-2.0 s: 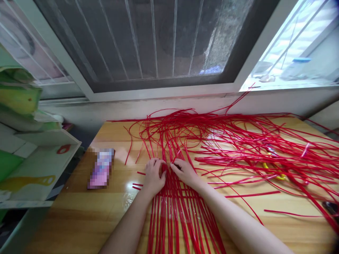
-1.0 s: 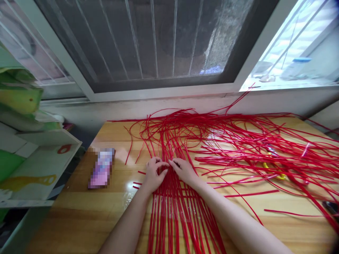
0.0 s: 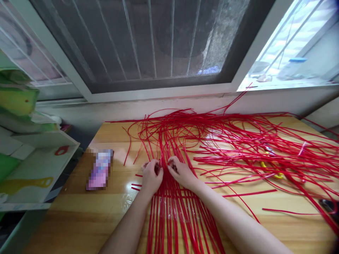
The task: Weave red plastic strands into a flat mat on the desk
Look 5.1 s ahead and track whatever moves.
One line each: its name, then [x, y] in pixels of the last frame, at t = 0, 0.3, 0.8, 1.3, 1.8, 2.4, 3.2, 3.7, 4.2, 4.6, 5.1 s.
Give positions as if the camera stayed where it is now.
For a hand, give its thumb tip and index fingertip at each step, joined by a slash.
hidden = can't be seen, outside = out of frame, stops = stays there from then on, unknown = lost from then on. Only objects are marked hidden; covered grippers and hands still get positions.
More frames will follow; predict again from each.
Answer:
left hand: [161, 168]/[161, 166] [159, 169]/[159, 168] [162, 169]/[160, 162] [163, 166]/[161, 164] [163, 164]/[163, 165] [160, 163]/[160, 158] [160, 168]/[160, 163] [161, 168]/[158, 169] [160, 172]/[162, 170] [165, 169]/[164, 157] [147, 160]/[149, 156]
right hand: [170, 167]/[168, 163] [167, 172]/[162, 165] [167, 169]/[164, 169] [168, 164]/[168, 169] [168, 162]/[166, 166] [167, 169]/[166, 170] [165, 164]/[168, 171] [165, 165]/[166, 172] [166, 163]/[166, 169] stops

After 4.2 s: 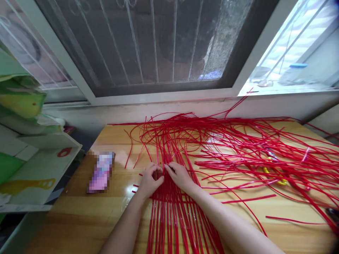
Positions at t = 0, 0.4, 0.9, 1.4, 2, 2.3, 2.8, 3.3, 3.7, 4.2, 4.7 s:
red plastic strand: [166, 167] [168, 171] [165, 172] [163, 171] [163, 172] [162, 170] [163, 171] [165, 170] [162, 174] [166, 170] [178, 169]
left hand: [161, 176]/[163, 174] [165, 173]/[165, 161] [148, 163]/[150, 159] [146, 167]/[152, 164] [158, 171]/[155, 170] [156, 173]/[158, 170] [155, 171]/[157, 170] [156, 172]/[158, 171] [157, 169]/[156, 161] [142, 168]/[141, 165] [170, 180]/[168, 170]
right hand: [166, 167]/[167, 173] [168, 174]/[166, 174] [167, 174]/[165, 173] [163, 171]/[163, 177] [162, 174]/[158, 174] [162, 170]/[161, 173] [162, 171]/[163, 173] [168, 170]/[173, 174] [162, 174]/[165, 177] [175, 167]/[172, 164] [200, 179]/[193, 171]

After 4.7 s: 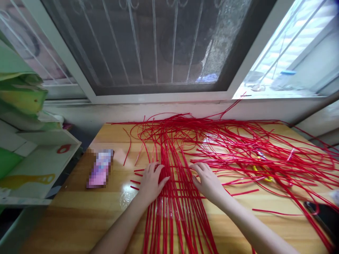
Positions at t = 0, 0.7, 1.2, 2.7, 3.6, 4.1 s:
red plastic strand: [175, 167] [174, 174] [173, 176] [172, 174] [173, 180] [175, 181]
left hand: [167, 177]/[165, 167] [167, 179]/[164, 175] [167, 188]/[163, 178] [166, 182]/[162, 172] [167, 189]/[167, 178] [171, 193]/[173, 181]
right hand: [195, 175]/[189, 168] [184, 176]/[183, 176] [187, 188]/[182, 179] [181, 184]/[176, 173] [182, 185]/[178, 180] [187, 183]/[179, 183]

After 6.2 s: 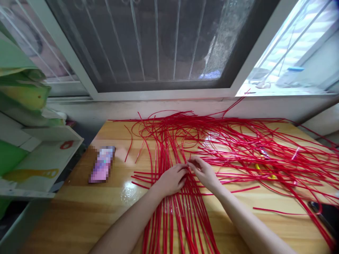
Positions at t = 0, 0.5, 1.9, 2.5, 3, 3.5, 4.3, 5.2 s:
left hand: [187, 180]/[191, 173] [176, 186]/[173, 175] [177, 185]/[174, 171] [178, 183]/[174, 171] [185, 204]/[176, 172] [176, 187]/[177, 170] [152, 169]/[153, 166] [178, 182]/[173, 172]
right hand: [190, 163]/[189, 161] [189, 173]/[186, 172] [187, 177]/[181, 173] [187, 176]/[180, 173] [188, 176]/[180, 172] [190, 173]/[183, 168] [192, 168]/[189, 163] [193, 178]/[182, 173]

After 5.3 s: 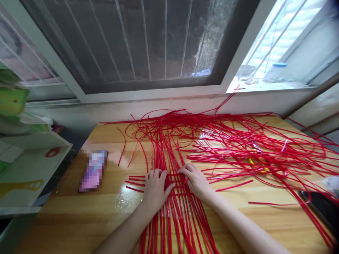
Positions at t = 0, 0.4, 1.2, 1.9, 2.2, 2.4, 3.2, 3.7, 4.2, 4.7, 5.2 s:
red plastic strand: hidden [189, 175] [192, 164] stops
left hand: [173, 183]/[168, 173] [174, 183]/[167, 176] [186, 172]/[188, 169] [182, 166]/[185, 164] [182, 166]/[185, 164] [182, 167]/[185, 164] [183, 171]/[189, 166] [180, 166]/[180, 159] [184, 165]/[182, 162] [183, 166]/[180, 162] [170, 158]/[171, 154]
right hand: [190, 177]/[178, 174] [189, 175]/[181, 173] [191, 163]/[188, 164] [192, 163]/[193, 165] [189, 164]/[189, 166] [190, 163]/[189, 166] [193, 163]/[192, 167] [190, 166]/[188, 167] stops

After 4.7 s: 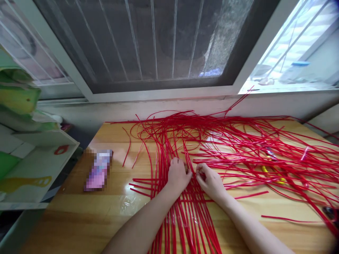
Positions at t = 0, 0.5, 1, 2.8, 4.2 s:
smartphone: [99, 171] [99, 171] [99, 170] [100, 208] [99, 210]
left hand: [189, 170]/[186, 166] [176, 162]/[177, 157] [109, 162]/[100, 152] [98, 208]/[82, 201] [91, 215]/[79, 203]

